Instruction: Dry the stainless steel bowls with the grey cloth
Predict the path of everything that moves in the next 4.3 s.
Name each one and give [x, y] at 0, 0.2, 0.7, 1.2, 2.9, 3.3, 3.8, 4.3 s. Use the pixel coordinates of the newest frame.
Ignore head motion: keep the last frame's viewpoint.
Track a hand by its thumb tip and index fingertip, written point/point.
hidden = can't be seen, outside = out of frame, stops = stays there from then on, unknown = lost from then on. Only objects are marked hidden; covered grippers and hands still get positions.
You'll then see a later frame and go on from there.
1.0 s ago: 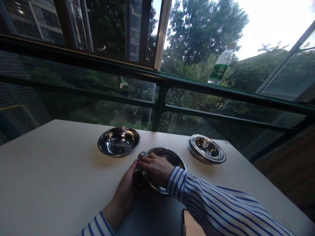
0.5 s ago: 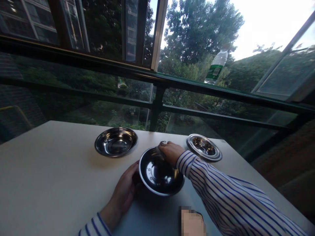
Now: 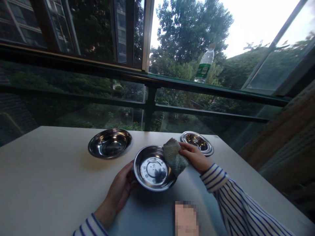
grey cloth: [174, 156] [185, 164] [191, 174] [196, 182] [198, 184] stops
stainless steel bowl: [155, 168] [156, 166] [157, 165] [160, 165] [163, 146] stops
left hand: [136, 164]/[140, 161] [134, 165]/[138, 161] [134, 165]/[138, 161] [140, 166]/[142, 161] [143, 148]/[143, 154] [184, 155]/[184, 157] [185, 146]/[185, 152] [182, 145]/[185, 147]
right hand: [178, 151]/[171, 145] [188, 158]/[181, 151] unknown

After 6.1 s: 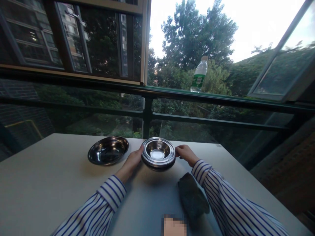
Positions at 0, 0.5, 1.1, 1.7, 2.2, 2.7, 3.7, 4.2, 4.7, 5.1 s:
grey cloth: [193, 198] [193, 198] [193, 198] [193, 198] [193, 198] [193, 198] [189, 193] [187, 185] stops
stack of steel bowls: [158, 152] [159, 154] [159, 155] [161, 153] [177, 152] [193, 152] [196, 154] stops

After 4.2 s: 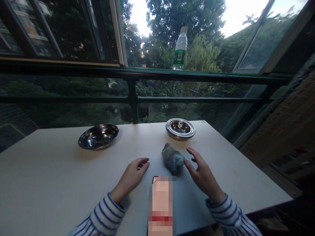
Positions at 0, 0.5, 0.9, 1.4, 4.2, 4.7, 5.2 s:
stainless steel bowl: [99, 136] [99, 136] [99, 136] [99, 136] [93, 140] [96, 138] [94, 133]
left hand: [150, 163]/[151, 160] [130, 174]/[133, 170] [104, 169]/[108, 166] [85, 151]/[88, 150] [88, 148]/[89, 144] [88, 148]/[88, 144] [87, 147]/[87, 142]
right hand: [186, 161]/[186, 149] [171, 162]/[167, 156] [147, 160]/[143, 159] [122, 154]/[124, 156] [114, 134]/[117, 132] [121, 132]/[123, 130] [124, 126]/[126, 126]

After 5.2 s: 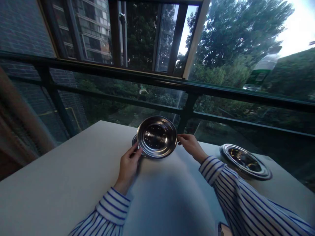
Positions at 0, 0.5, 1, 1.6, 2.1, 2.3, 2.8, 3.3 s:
grey cloth: [245, 199] [245, 199] [245, 199] [245, 199] [245, 199] [250, 203] [282, 182] [258, 179]
stainless steel bowl: [157, 137] [180, 148] [198, 164] [197, 171] [203, 171] [212, 170] stops
left hand: [143, 149]/[139, 142] [159, 157]/[156, 149] [175, 164]/[170, 156] [175, 166]/[172, 160] [174, 165]/[171, 160] [173, 160]/[167, 153] [245, 204]/[225, 167] [217, 180]/[211, 169]
right hand: [174, 136]/[174, 136] [201, 151]/[196, 154] [220, 170]/[216, 176] [211, 176]/[211, 175] [237, 181]/[231, 175] [234, 190]/[227, 183] [246, 173]/[237, 164] [233, 174]/[226, 163]

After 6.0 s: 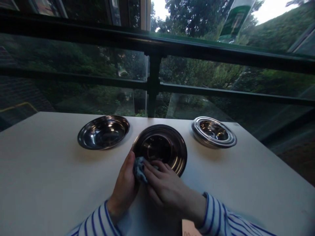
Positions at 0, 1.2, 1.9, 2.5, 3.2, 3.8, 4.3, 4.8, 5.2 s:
grey cloth: [141, 170] [153, 177] [141, 176] [158, 179] [142, 178] [160, 174] [164, 173] stops
stainless steel bowl: [159, 151] [159, 155] [157, 156] [157, 157] [156, 156] [156, 157] stops
left hand: [134, 151]/[143, 143] [131, 147]/[144, 142] [129, 149]/[139, 145] [128, 148]/[138, 148] [127, 148]/[136, 149] [128, 150]/[138, 146] [130, 149]/[141, 150] [132, 148]/[141, 148] [131, 149]/[141, 146]
right hand: [148, 189]/[140, 168] [161, 190]/[151, 175] [151, 196]/[143, 177] [158, 192]/[155, 184] [150, 203]/[143, 175] [162, 194]/[154, 171] [167, 190]/[159, 177] [168, 184]/[161, 171] [168, 185]/[160, 173]

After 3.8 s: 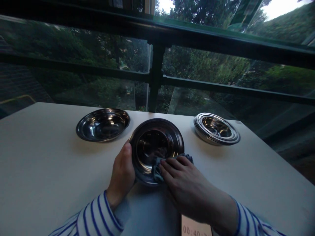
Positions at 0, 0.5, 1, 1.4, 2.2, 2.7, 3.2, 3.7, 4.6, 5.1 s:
grey cloth: [159, 168] [163, 168] [165, 167] [165, 167] [146, 169] [147, 171] [140, 173] [154, 177] [156, 171] [159, 171]
left hand: [127, 143]/[138, 140] [130, 142]/[141, 144] [131, 142]/[141, 142] [131, 142]/[140, 140] [130, 138]/[146, 136] [126, 140]/[142, 137] [128, 140]/[144, 139] [128, 140]/[145, 138] [125, 142]/[139, 136] unknown
right hand: [161, 188]/[154, 166] [166, 184]/[159, 171] [168, 179]/[161, 166] [167, 180]/[159, 168] [153, 185]/[143, 166] [152, 188]/[148, 172] [155, 193]/[147, 176] [159, 194]/[153, 184] [157, 191]/[152, 175] [161, 189]/[156, 175]

